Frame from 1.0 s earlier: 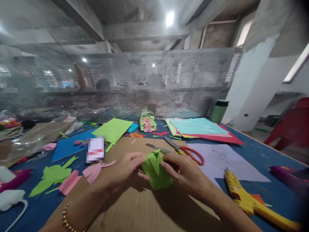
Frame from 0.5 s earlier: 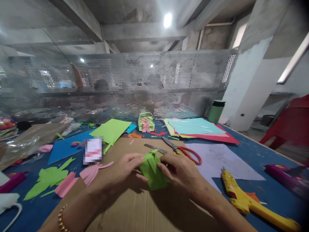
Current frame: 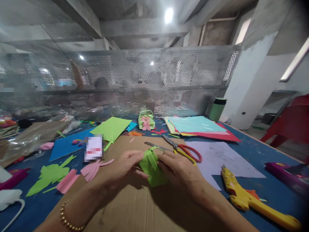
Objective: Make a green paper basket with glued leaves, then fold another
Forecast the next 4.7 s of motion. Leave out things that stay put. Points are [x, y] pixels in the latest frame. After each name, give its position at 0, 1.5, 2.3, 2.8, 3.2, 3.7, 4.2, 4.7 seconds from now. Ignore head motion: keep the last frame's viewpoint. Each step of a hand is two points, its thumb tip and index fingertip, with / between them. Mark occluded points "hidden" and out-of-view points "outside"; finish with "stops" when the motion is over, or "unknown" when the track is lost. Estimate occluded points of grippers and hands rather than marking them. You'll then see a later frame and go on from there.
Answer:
green paper basket with handle: [153, 168] [150, 157] [151, 150] [149, 151] [148, 151] [148, 153] [146, 151] [146, 151]
left hand: [149, 155]/[156, 162] [150, 152]/[156, 155] [149, 151]/[155, 147] [148, 153]/[156, 147] [148, 158]/[156, 145] [153, 158]/[155, 148] [138, 142]/[143, 140] [134, 141]/[140, 139]
right hand: [160, 161]/[157, 166] [162, 166]/[151, 154] [163, 164]/[152, 151] [162, 164]/[151, 149] [163, 162]/[152, 149] [166, 168]/[149, 153] [175, 144]/[169, 139] [169, 147]/[162, 146]

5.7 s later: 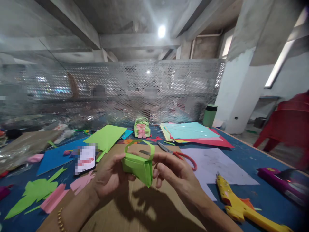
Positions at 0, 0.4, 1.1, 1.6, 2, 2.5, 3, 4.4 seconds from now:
green paper basket with handle: [139, 167] [140, 171] [142, 175] [141, 176] [136, 170] [135, 170] [141, 159] [143, 160]
left hand: [130, 155]/[137, 154] [130, 158]/[137, 155] [133, 161]/[141, 160] [135, 162]/[144, 159] [128, 159]/[142, 157] [130, 159]/[142, 154] [130, 156]/[139, 151] [140, 168]/[142, 164]
right hand: [156, 166]/[149, 161] [156, 169]/[154, 170] [161, 175]/[154, 176] [156, 180]/[148, 184] [156, 174]/[152, 177] [143, 187]/[143, 184] [146, 171]/[143, 159] [155, 165]/[147, 158]

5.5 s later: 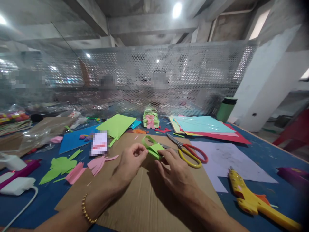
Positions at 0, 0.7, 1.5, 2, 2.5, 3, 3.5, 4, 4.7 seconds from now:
left hand: [147, 150]/[146, 154] [148, 153]/[149, 156] [151, 152]/[152, 155] [152, 154]/[153, 157] [153, 149]/[153, 151] [153, 149]/[155, 151] [153, 151]/[154, 148] [154, 150]/[154, 149] [154, 152]/[152, 152]
right hand: [159, 160]/[156, 156] [160, 159]/[157, 158] [156, 158]/[156, 154] [157, 155]/[157, 154] [159, 153]/[159, 152] [160, 152]/[160, 151] [159, 153]/[160, 151] [158, 152]/[160, 153] [162, 154]/[156, 155]

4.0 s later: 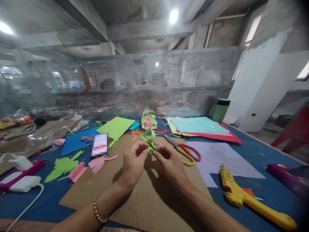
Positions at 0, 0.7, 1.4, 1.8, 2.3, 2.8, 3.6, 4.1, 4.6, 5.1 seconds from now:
green paper basket with handle: [150, 143] [150, 144] [153, 145] [149, 149] [151, 148] [151, 147] [150, 147] stops
left hand: [149, 149]/[149, 148] [149, 151]/[148, 151] [149, 156]/[151, 154] [131, 136]/[131, 136] [142, 143]/[146, 141] [142, 142]/[147, 140] [144, 145]/[145, 141] [143, 145]/[145, 141] [141, 145]/[143, 139] [140, 144]/[143, 139]
right hand: [153, 151]/[155, 152] [156, 152]/[151, 154] [157, 155]/[153, 160] [160, 150]/[161, 154] [164, 147]/[165, 153] [165, 149]/[167, 156] [167, 148]/[166, 154] [176, 144]/[173, 148] [165, 151]/[167, 154] [164, 152]/[165, 150]

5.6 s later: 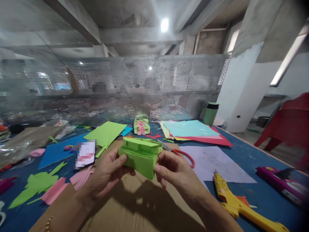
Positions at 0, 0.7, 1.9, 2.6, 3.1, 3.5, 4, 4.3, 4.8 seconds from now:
green paper basket with handle: [140, 157] [139, 156] [138, 156] [138, 154] [145, 166] [145, 168] stops
left hand: [129, 155]/[134, 149] [129, 153]/[133, 147] [129, 154]/[132, 149] [128, 153]/[132, 148] [143, 164]/[144, 161] [144, 166]/[144, 163] [146, 169]/[146, 162] [147, 172]/[148, 163] [147, 173]/[149, 161]
right hand: [151, 167]/[156, 168] [148, 169]/[152, 175] [147, 172]/[152, 181] [150, 169]/[153, 173] [157, 156]/[151, 155] [154, 160]/[147, 158] [155, 160]/[148, 157] [155, 160]/[149, 159] [153, 161]/[149, 162]

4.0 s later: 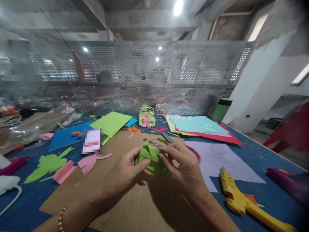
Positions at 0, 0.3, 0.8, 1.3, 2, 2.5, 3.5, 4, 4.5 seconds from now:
green paper basket with handle: [152, 159] [151, 159] [151, 159] [146, 161] [144, 159] [143, 165] [139, 150] [139, 152] [144, 157]
yellow hot glue gun: [239, 199] [239, 199] [239, 199] [239, 199] [239, 199] [239, 199] [237, 195] [225, 191] [161, 196]
left hand: [155, 160]/[153, 154] [155, 163]/[155, 154] [155, 164]/[157, 153] [151, 152]/[149, 144] [145, 146]/[146, 148] [144, 147]/[143, 154] [135, 139]/[137, 137] [135, 138]/[140, 139] [135, 147]/[139, 144]
right hand: [163, 153]/[156, 149] [163, 152]/[156, 150] [161, 153]/[157, 154] [153, 161]/[149, 156] [160, 158]/[153, 152] [156, 158]/[154, 158] [244, 206]/[241, 190] [230, 208]/[225, 193] [162, 206]/[163, 189]

